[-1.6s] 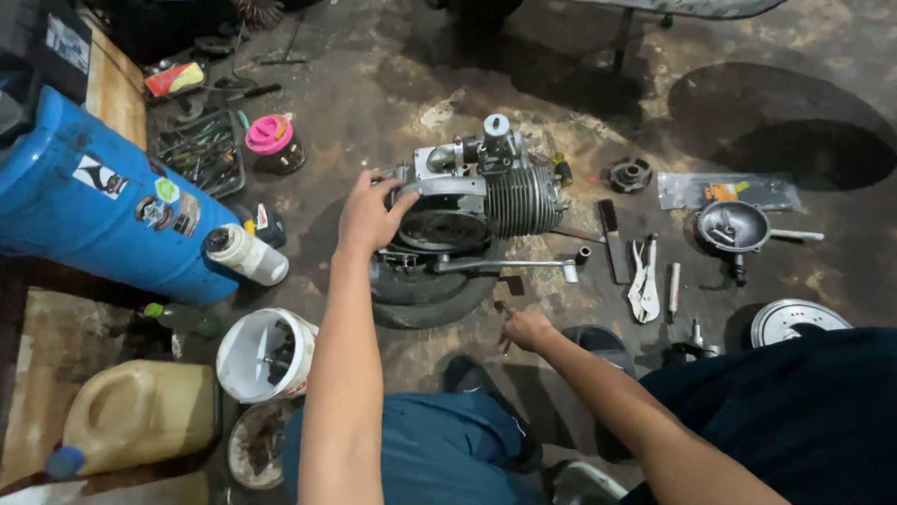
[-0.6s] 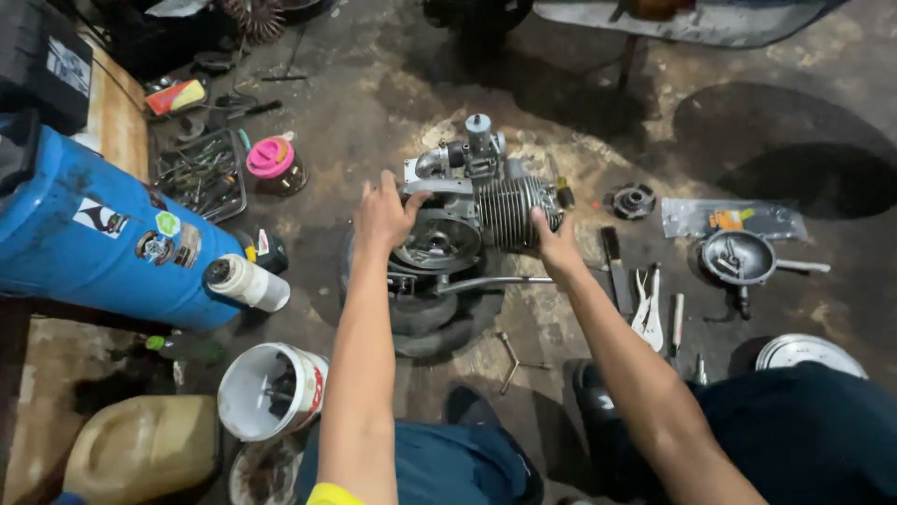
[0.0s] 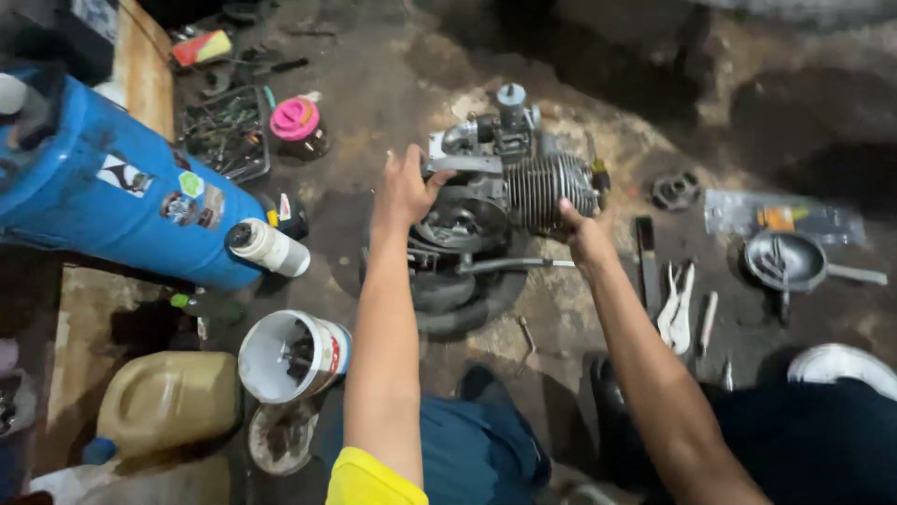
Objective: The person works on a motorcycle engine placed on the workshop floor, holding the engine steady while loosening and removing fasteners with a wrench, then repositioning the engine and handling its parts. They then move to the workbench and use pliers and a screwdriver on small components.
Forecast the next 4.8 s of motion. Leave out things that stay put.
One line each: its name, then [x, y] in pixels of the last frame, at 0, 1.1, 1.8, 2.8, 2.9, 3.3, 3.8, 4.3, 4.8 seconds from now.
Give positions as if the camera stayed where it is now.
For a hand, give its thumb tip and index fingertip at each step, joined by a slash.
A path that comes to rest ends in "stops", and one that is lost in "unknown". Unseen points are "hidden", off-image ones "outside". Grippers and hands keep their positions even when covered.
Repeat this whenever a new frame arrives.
grey motorcycle engine: [488, 191] [489, 206] [490, 204] [487, 214] [489, 216] [488, 208] [479, 157] [452, 187] [437, 189]
left hand: [457, 177]/[421, 164] [437, 191]/[421, 188] [440, 195]/[424, 192] [436, 212]/[415, 193] [424, 228]/[396, 194] [422, 216]/[403, 234] [390, 182]/[391, 208] [383, 201]/[377, 211] [349, 197]/[350, 225]
right hand: [559, 194]/[598, 184] [553, 214]/[567, 209] [559, 214]/[572, 206] [596, 211]/[559, 208] [594, 207]/[564, 206] [594, 186]/[576, 189] [611, 126]/[600, 130] [546, 144]/[535, 153] [524, 123]/[524, 141]

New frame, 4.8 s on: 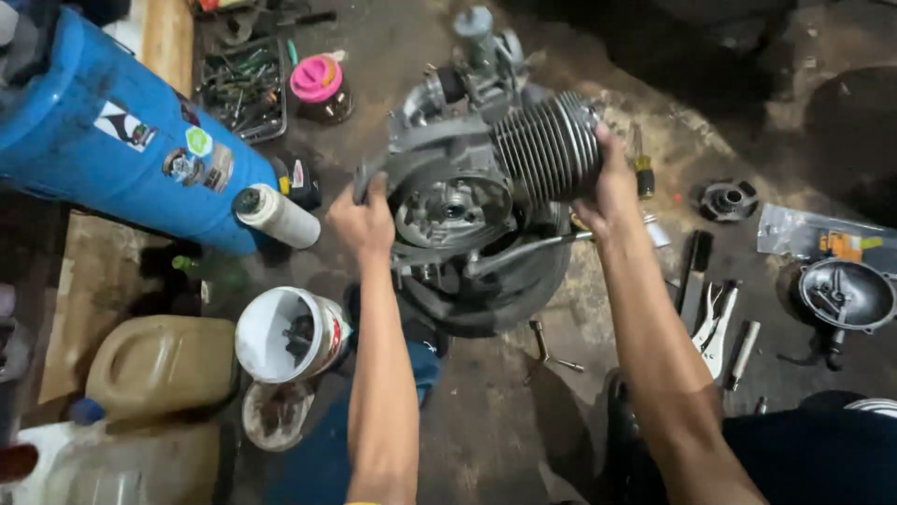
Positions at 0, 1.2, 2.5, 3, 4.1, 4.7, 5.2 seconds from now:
grey motorcycle engine: [476, 171] [550, 180] [440, 162] [478, 169] [478, 163] stops
left hand: [380, 170]/[378, 201] [466, 192]/[452, 198] [353, 192]/[350, 194] [390, 178]/[387, 194] [388, 161]/[381, 152] [382, 164]/[374, 147] [385, 162]/[373, 147]
right hand: [587, 108]/[578, 127] [703, 148]/[647, 150] [546, 111]/[560, 121] [593, 129]/[578, 148] [567, 239]/[572, 223] [612, 290]/[655, 276] [627, 287]/[640, 275]

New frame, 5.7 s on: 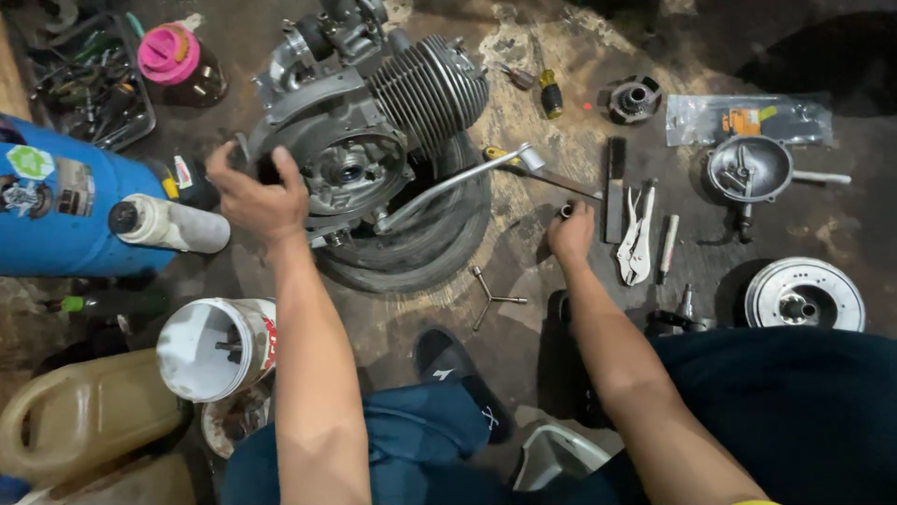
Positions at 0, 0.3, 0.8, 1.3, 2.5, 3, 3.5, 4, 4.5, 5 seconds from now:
round clutch assembly with gear: [634, 100] [634, 100] [634, 100] [634, 100] [600, 109] [528, 189] [512, 213] [509, 216] [490, 190] [450, 174]
left hand: [283, 145]/[230, 140] [328, 153]/[217, 144] [319, 137]/[233, 139] [314, 164]/[239, 152] [301, 135]/[241, 134] [328, 147]/[244, 136] [327, 141]/[242, 139] [325, 143]/[245, 137] [323, 148]/[250, 145] [334, 150]/[251, 138]
right hand: [559, 219]/[570, 205] [557, 220]/[570, 205] [556, 205]/[579, 191] [626, 66]/[621, 40] [587, 141]/[595, 138] [530, 218]/[535, 217] [508, 236]/[511, 236] [511, 230]/[518, 219] [488, 207]/[497, 194] [450, 197]/[453, 175]

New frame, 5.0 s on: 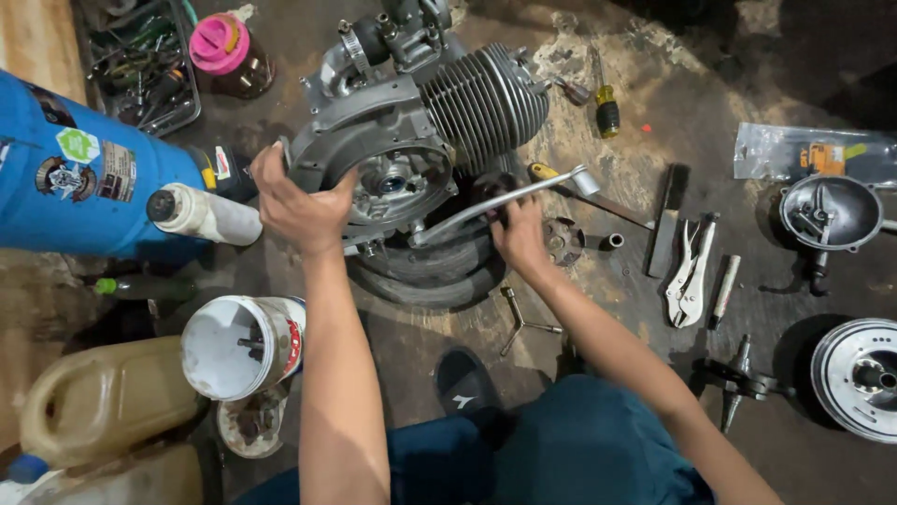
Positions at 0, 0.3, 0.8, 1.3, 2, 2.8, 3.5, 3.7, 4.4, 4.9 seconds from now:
grey motorcycle engine: [409, 135] [413, 141] [428, 158] [411, 139] [410, 124] [425, 140] [426, 148] [430, 156] [461, 166] [461, 166]
round clutch assembly with gear: [493, 194] [491, 193] [491, 198] [489, 216] [441, 254] [438, 258] [458, 268] stops
left hand: [370, 163]/[280, 144] [369, 165]/[282, 154] [389, 206]/[306, 185] [369, 168]/[278, 149] [354, 147]/[274, 132] [376, 171]/[295, 153] [370, 206]/[289, 184] [368, 231]/[274, 207] [117, 366]/[174, 296] [329, 307]/[396, 302]
right hand: [490, 218]/[496, 194] [490, 217]/[515, 172] [475, 208]/[504, 181] [476, 238]/[503, 201] [434, 268]/[455, 238] [430, 273]/[451, 244] [520, 256]/[527, 235] [575, 235]/[588, 216] [820, 158]/[850, 87] [659, 230]/[650, 240]

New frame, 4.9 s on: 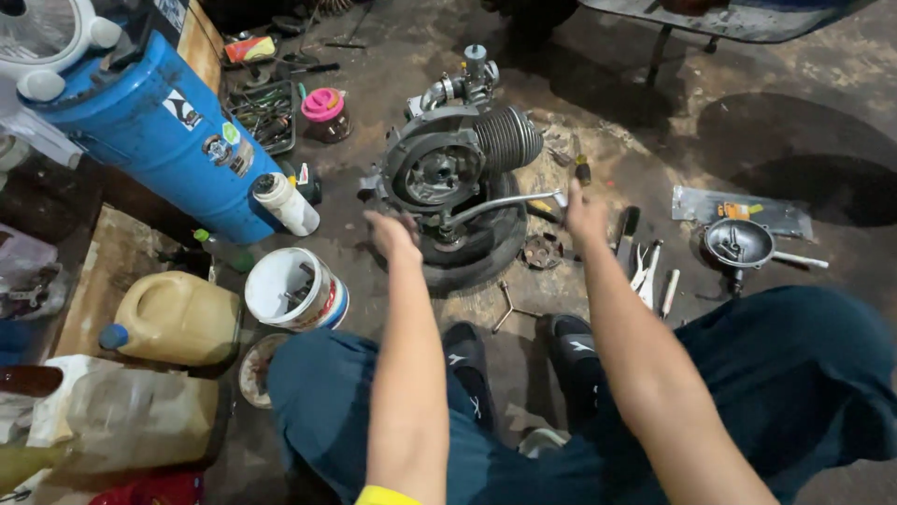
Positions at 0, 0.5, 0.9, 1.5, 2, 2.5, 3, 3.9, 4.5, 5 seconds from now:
rusty slotted clutch basket: [542, 251] [542, 251] [548, 255] [551, 268] [549, 260] [542, 259] [543, 248] stops
file with yellow and black handle: [551, 213] [551, 213] [551, 213] [551, 213] [551, 213] [554, 217] [590, 183] [608, 186] [590, 193] [598, 217]
silver locking pliers: [643, 278] [643, 278] [643, 278] [643, 278] [643, 278] [643, 278] [643, 278] [638, 291] [676, 234] [633, 217]
left hand: [361, 210]/[403, 216] [470, 265]/[468, 261] [483, 255]/[478, 274] [540, 273]/[532, 276] [576, 248]/[566, 258] [555, 244]/[551, 253] [570, 229]/[568, 236] [627, 184]/[616, 183] [609, 188]/[594, 195] [620, 213]/[607, 230]
right hand: [567, 182]/[570, 205] [544, 222]/[547, 237] [532, 265]/[532, 276] [629, 139]/[621, 130] [641, 240]/[641, 236] [557, 214]/[556, 210] [584, 191]/[596, 185] [631, 275]/[658, 268] [655, 237]/[671, 236] [617, 219]/[638, 214]

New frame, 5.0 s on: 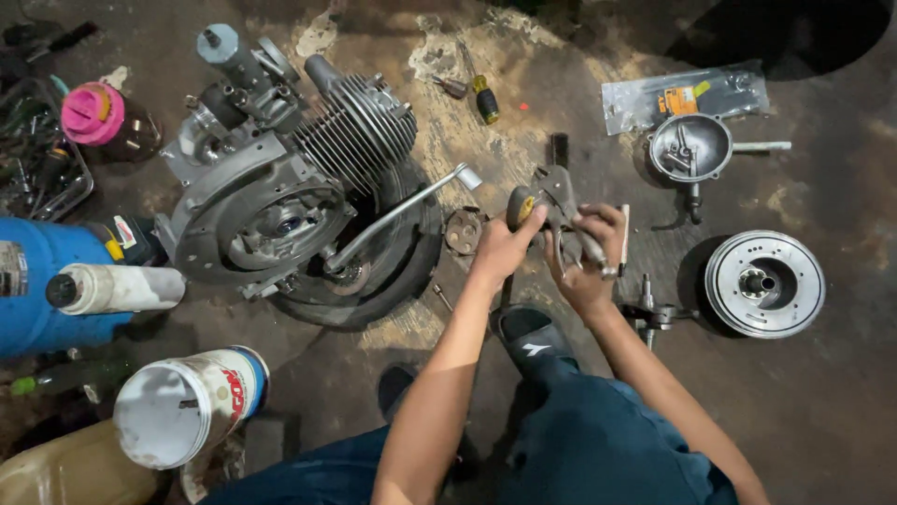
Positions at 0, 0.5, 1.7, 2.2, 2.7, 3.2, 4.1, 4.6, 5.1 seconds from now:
file with yellow and black handle: [520, 210] [503, 203] [502, 211] [508, 207] [527, 208] [529, 206] [513, 223] [497, 245] [394, 250]
silver locking pliers: [566, 217] [532, 201] [516, 201] [521, 198] [541, 202] [540, 200] [523, 210] [506, 222] [416, 205]
flat wire brush: [559, 154] [559, 154] [560, 192] [553, 186] [553, 197] stops
white marker pen: [624, 237] [624, 237] [624, 237] [624, 237] [624, 237] [624, 237] [616, 241] [577, 197] [444, 156]
white marker pen: [761, 146] [761, 146] [761, 146] [761, 146] [744, 155] [759, 181] [647, 224] [585, 203] [460, 183]
left hand: [548, 213]/[536, 226] [541, 206]/[518, 200] [530, 206]/[504, 191] [536, 203]/[513, 189] [558, 202]/[534, 188] [557, 205]/[534, 183] [544, 225]/[520, 207] [514, 256]/[489, 225] [415, 257]/[386, 215]
right hand: [545, 231]/[573, 222] [520, 288]/[542, 231] [536, 251]/[544, 248] [547, 235]/[553, 230] [746, 155]/[747, 141] [764, 192]/[774, 186] [625, 241]/[618, 241] [580, 214]/[586, 201] [447, 200]/[451, 189]

